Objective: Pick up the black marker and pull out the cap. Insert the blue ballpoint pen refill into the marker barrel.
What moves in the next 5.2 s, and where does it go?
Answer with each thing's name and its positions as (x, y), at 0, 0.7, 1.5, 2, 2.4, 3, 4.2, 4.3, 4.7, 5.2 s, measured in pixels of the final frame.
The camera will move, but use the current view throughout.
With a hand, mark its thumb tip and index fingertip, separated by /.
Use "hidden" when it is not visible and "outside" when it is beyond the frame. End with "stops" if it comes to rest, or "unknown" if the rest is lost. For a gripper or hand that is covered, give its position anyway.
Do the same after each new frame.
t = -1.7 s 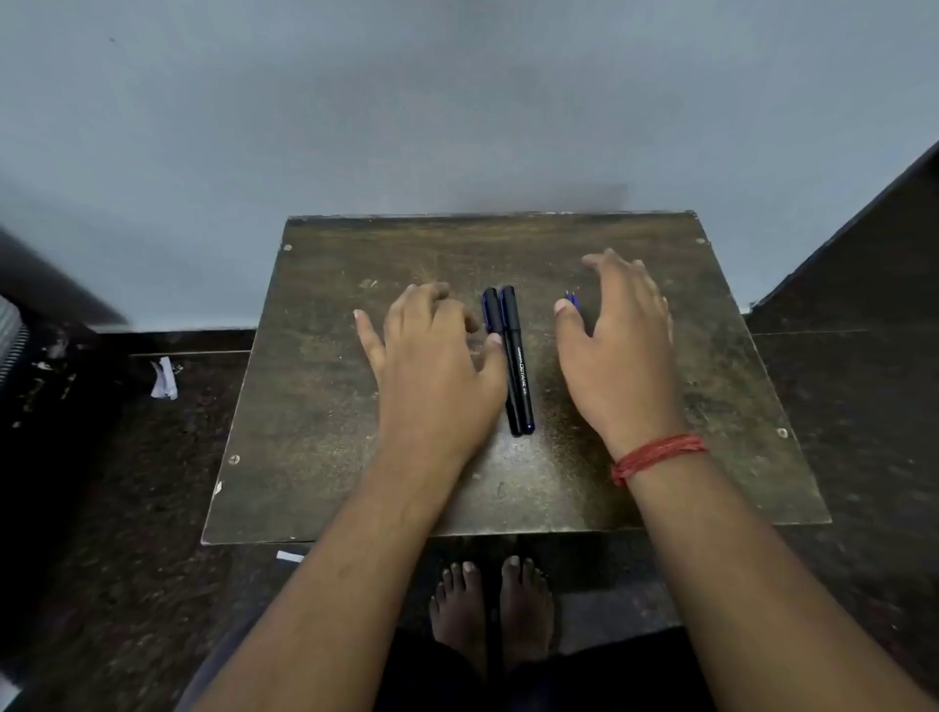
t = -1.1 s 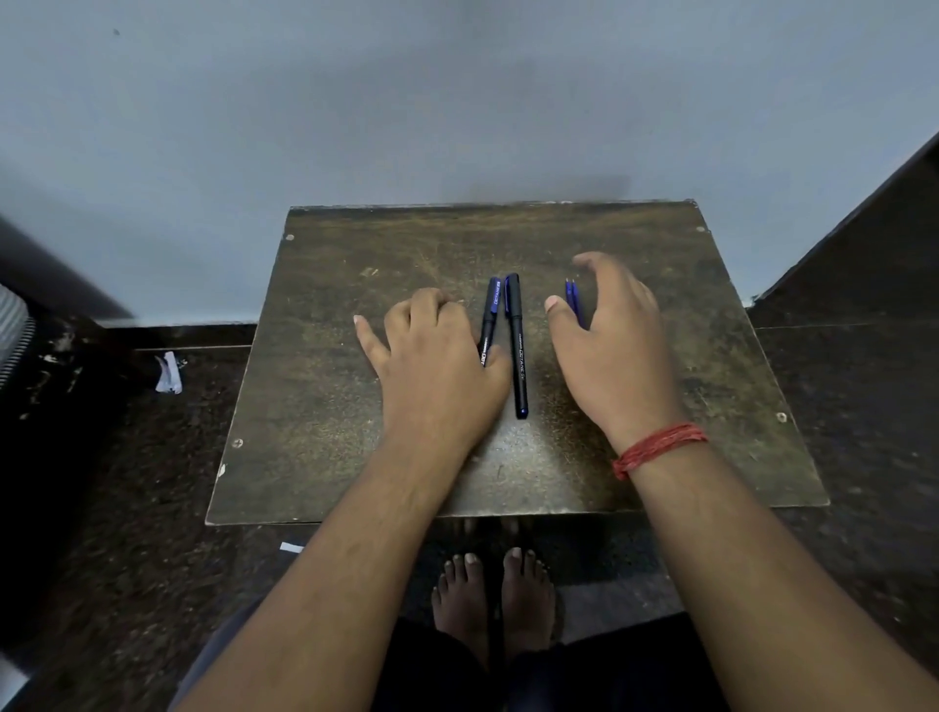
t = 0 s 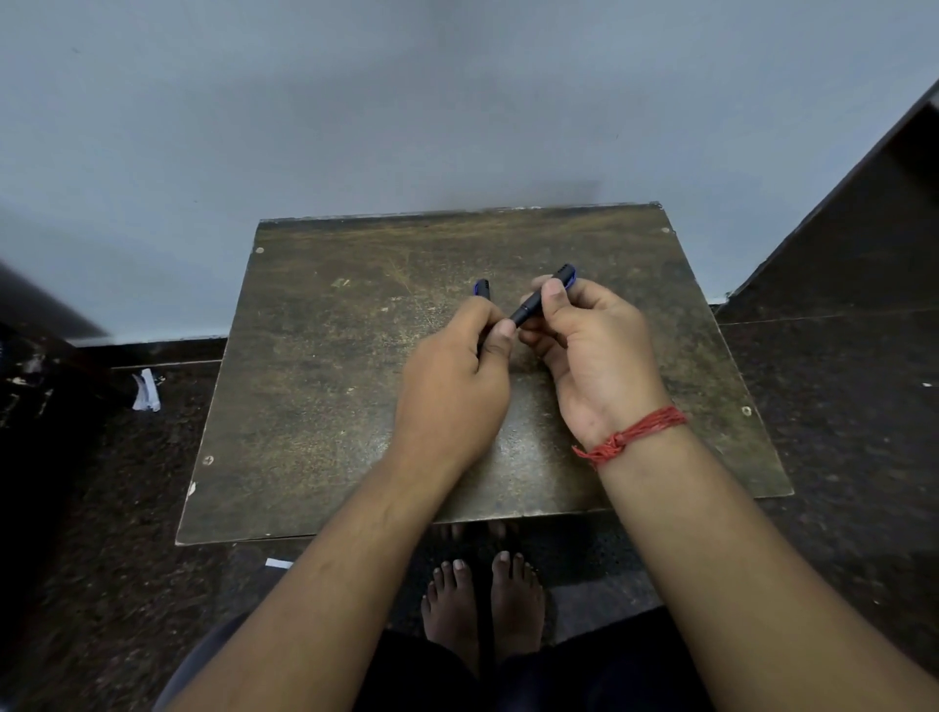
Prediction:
black pen barrel: (497, 330) (472, 301) (464, 301) (503, 319) stops
black pen cap with blue clip: (546, 292) (623, 273) (605, 309) hidden hidden hidden hidden hidden hidden hidden
black and blue pen tip section: hidden (497, 261) (485, 260) (531, 289) (539, 293) (527, 286) stops
left hand: (508, 321)/(507, 342) (465, 301)/(477, 327) (453, 297)/(467, 323) (495, 316)/(498, 339) (498, 310)/(497, 342) (490, 310)/(491, 344) stops
right hand: (543, 288)/(531, 291) (616, 269)/(602, 287) (613, 285)/(622, 300) (533, 270)/(537, 292) (534, 271)/(535, 282) (512, 287)/(521, 287) (527, 291)/(525, 273) (531, 291)/(527, 267) (526, 291)/(529, 276) (523, 281)/(529, 281)

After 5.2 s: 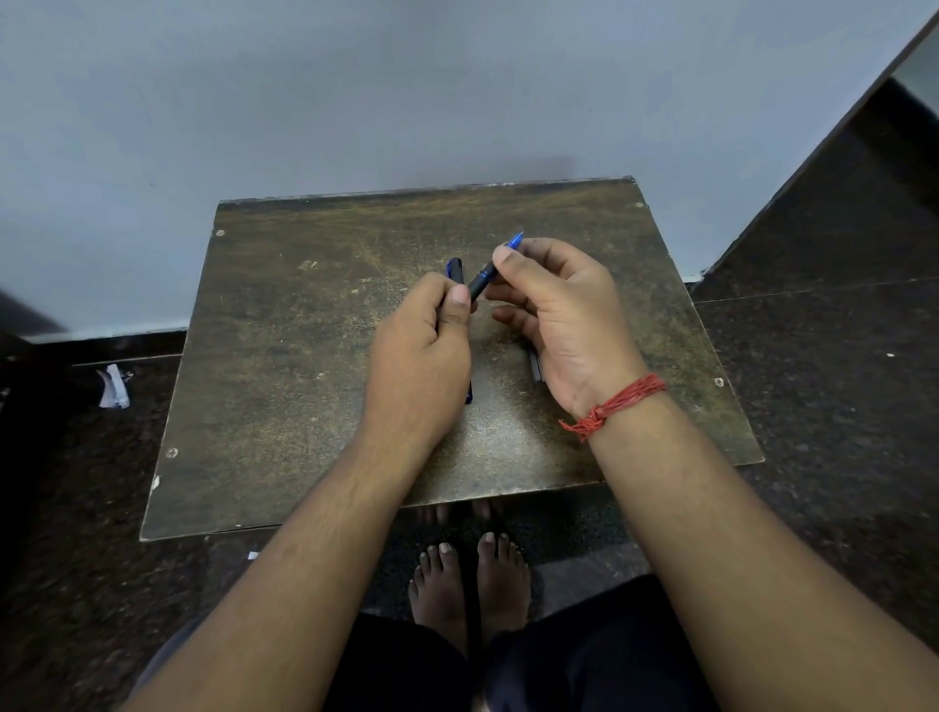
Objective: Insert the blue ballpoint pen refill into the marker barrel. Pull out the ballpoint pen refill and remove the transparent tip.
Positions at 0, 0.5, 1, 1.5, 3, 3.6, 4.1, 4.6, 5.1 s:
black and blue pen tip section: (502, 257) (505, 256) (513, 255) (527, 245) hidden hidden (541, 304) stops
blue ink refill: hidden hidden hidden (498, 273) (481, 250) (542, 249) (643, 249) (609, 270) (607, 267)
left hand: (458, 283)/(469, 318) (462, 287)/(471, 321) (465, 287)/(479, 314) (464, 289)/(486, 292) (445, 279)/(472, 264) (470, 290)/(490, 274) (461, 288)/(484, 272) (459, 286)/(483, 269) (455, 285)/(478, 265)
right hand: (495, 256)/(501, 256) (497, 248)/(507, 255) (523, 271)/(509, 234) (530, 251)/(524, 230) (491, 251)/(491, 274) (548, 228)/(548, 255) (645, 228)/(622, 239) (610, 272)/(616, 262) (607, 270)/(613, 266)

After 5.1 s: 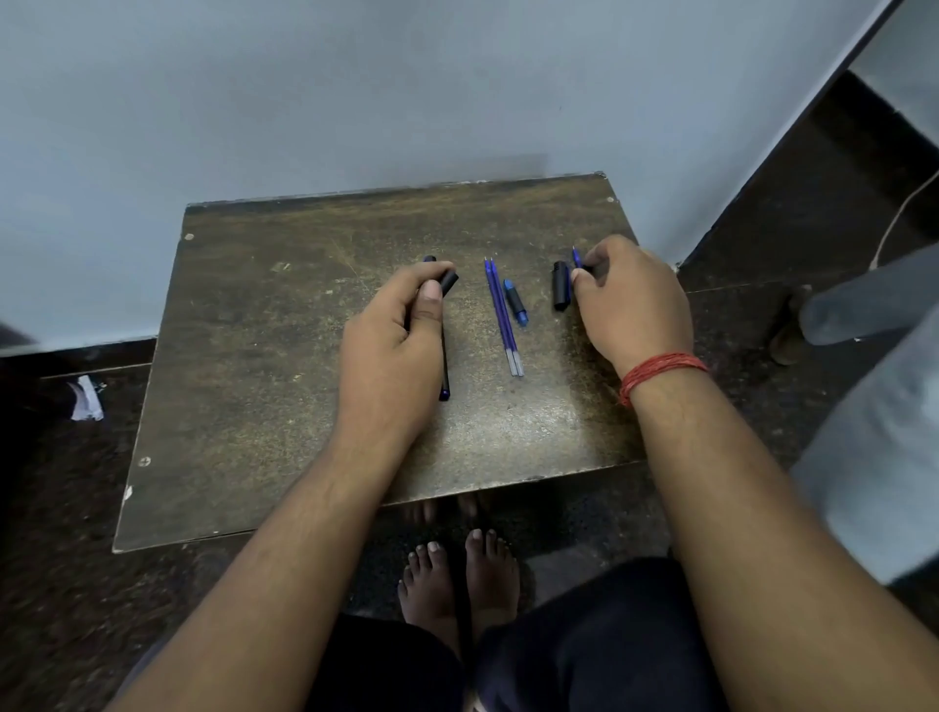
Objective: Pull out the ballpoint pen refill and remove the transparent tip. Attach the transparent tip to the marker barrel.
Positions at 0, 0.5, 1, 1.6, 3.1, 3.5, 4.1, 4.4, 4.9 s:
black pen barrel: (446, 283) (398, 266) (400, 268) (404, 267) (444, 283) (455, 290) (457, 289) (455, 289) (441, 282)
blue ink refill with clear end: (506, 316) (506, 316) (493, 296) (471, 297) (533, 242) (500, 249) (475, 265) (469, 272) (460, 250)
blue ink refill with clear end: (500, 317) (500, 317) (500, 317) (466, 297) (483, 322) stops
left hand: (428, 282)/(451, 262) (381, 267)/(406, 250) (384, 266)/(401, 287) (386, 264)/(404, 289) (432, 280)/(444, 306) (440, 284)/(450, 305) (441, 283)/(455, 306) (440, 284)/(454, 307) (425, 279)/(440, 307)
right hand: (579, 264)/(586, 260) (493, 273)/(500, 280) (508, 305)/(515, 310) (481, 310)/(503, 319) (516, 244)/(524, 235) (474, 267)/(488, 253) (470, 247)/(470, 273) (486, 246)/(481, 261) (539, 267)/(541, 267)

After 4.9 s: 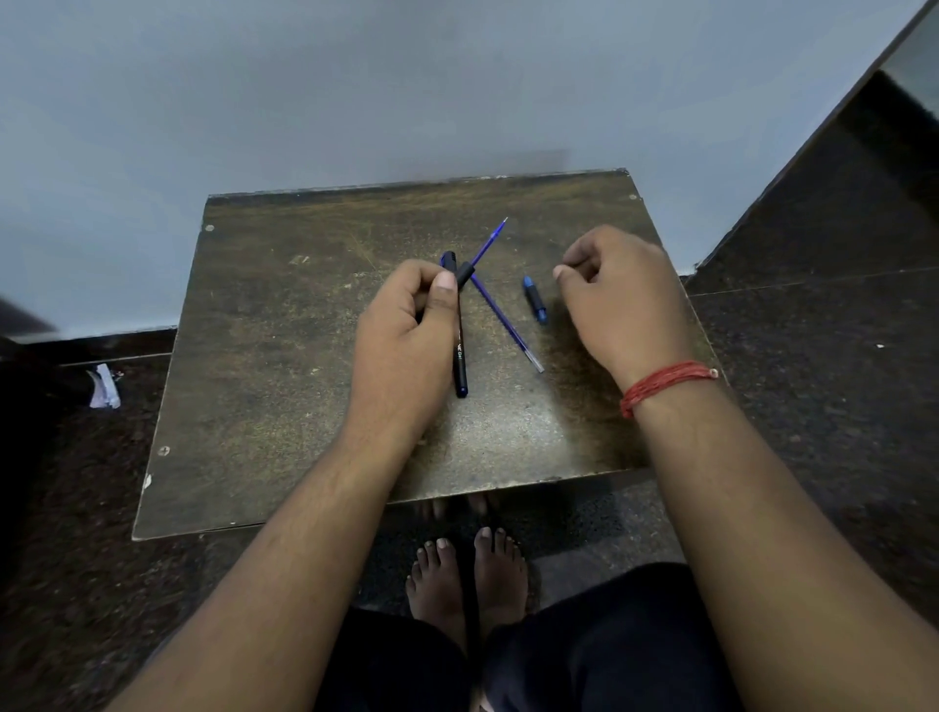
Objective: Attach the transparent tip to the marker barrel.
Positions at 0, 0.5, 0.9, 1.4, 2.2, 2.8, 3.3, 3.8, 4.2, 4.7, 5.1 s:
black pen barrel: (462, 277) (462, 276) (463, 278) (479, 290) stops
black and blue pen tip section: (536, 299) (524, 280) (573, 229) (568, 222) (500, 256) stops
blue ink refill with clear end: (487, 245) (487, 245) (488, 246) (506, 262) hidden hidden hidden hidden hidden hidden hidden
left hand: (446, 274)/(460, 303) (444, 274)/(460, 305) (446, 274)/(460, 305) (462, 283)/(473, 309) (455, 281)/(466, 308) (462, 280)/(470, 311) (467, 283)/(474, 314) (466, 280)/(473, 315) (458, 279)/(468, 309) (453, 277)/(466, 306) (461, 279)/(470, 308)
right hand: (560, 264)/(562, 265) (527, 273)/(530, 260) (573, 227)/(577, 221) (571, 219)/(577, 215) (502, 259)/(495, 250) (515, 227)/(528, 259) (501, 239)/(524, 259) (503, 248)/(524, 256) (511, 258)/(500, 237) (510, 255)/(495, 242) (508, 244)/(523, 258)

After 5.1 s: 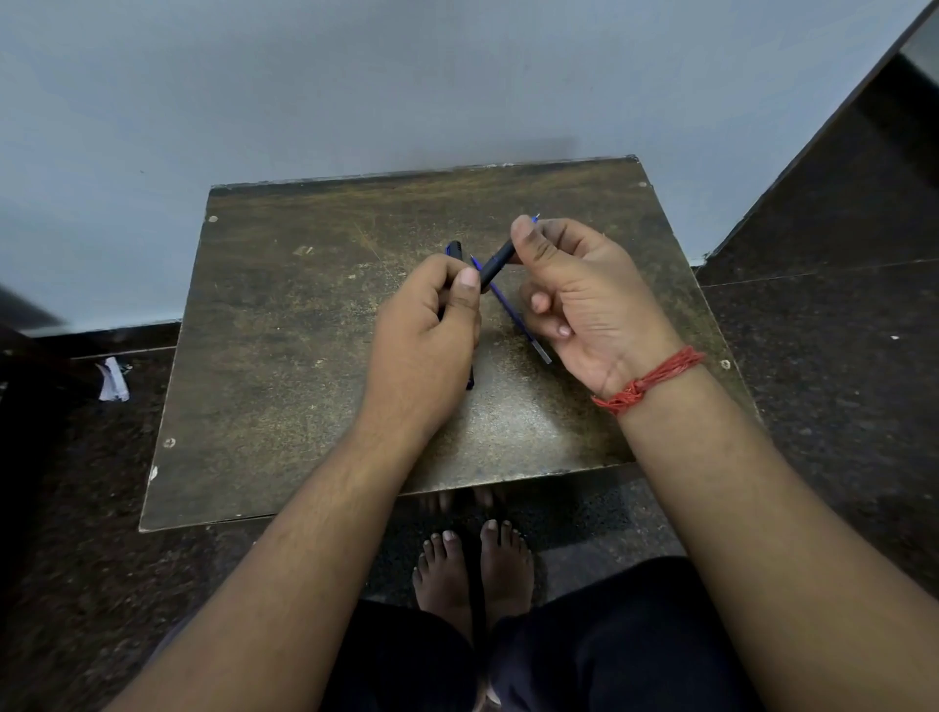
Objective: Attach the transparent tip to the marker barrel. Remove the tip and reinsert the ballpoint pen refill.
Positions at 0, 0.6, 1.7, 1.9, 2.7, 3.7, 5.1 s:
black pen barrel: (484, 277) (487, 281) (459, 264) (450, 259) (465, 266) (477, 280) (570, 271)
black pen cap with blue clip: hidden hidden hidden hidden (551, 229) (511, 242) (556, 246)
black and blue pen tip section: (512, 245) (516, 249) (483, 229) (472, 223) (489, 235) hidden hidden
left hand: (467, 268)/(476, 299) (468, 269)/(480, 301) (449, 260)/(458, 286) (442, 258)/(452, 286) (454, 263)/(463, 291) (469, 276)/(473, 303) (420, 268)/(423, 269)
right hand: (515, 232)/(530, 247) (512, 238)/(525, 244) (529, 233)/(536, 234) (582, 258)/(590, 256) (561, 227)/(554, 214) (521, 242)/(523, 224) (557, 254)/(574, 243)

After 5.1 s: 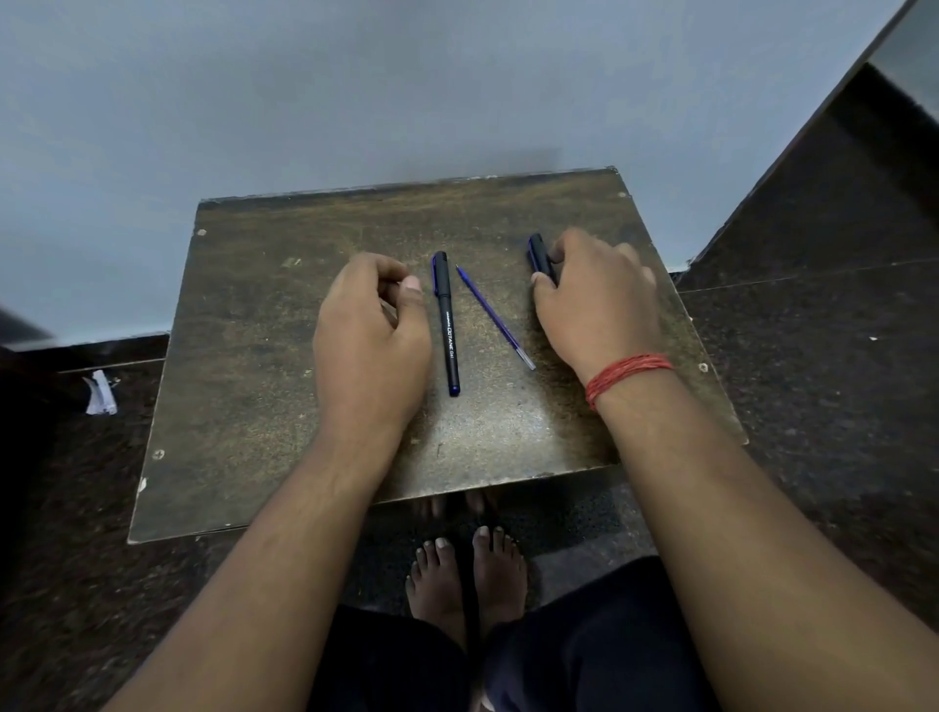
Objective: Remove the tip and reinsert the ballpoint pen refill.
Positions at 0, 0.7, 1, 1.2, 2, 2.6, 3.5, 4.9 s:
black pen with white lettering: (448, 324) (447, 319) (447, 323) (442, 320) (475, 282) (491, 275) (429, 264) (471, 275)
black pen cap with blue clip: (442, 273) (438, 275) (436, 275) (444, 275) (507, 235) (525, 225) (498, 279) (497, 283)
left hand: (406, 279)/(409, 279) (446, 298)/(433, 306) (467, 319)/(438, 326) (449, 318)/(432, 333) (476, 292)/(466, 288) (480, 277)/(484, 314) (412, 267)/(447, 297) (452, 280)/(472, 318)
right hand: (540, 263)/(556, 252) (521, 241)/(533, 233) (523, 236)/(532, 225) (519, 240)/(527, 229) (487, 230)/(486, 252) (519, 227)/(506, 233) (484, 273)/(507, 269) (498, 229)/(480, 233)

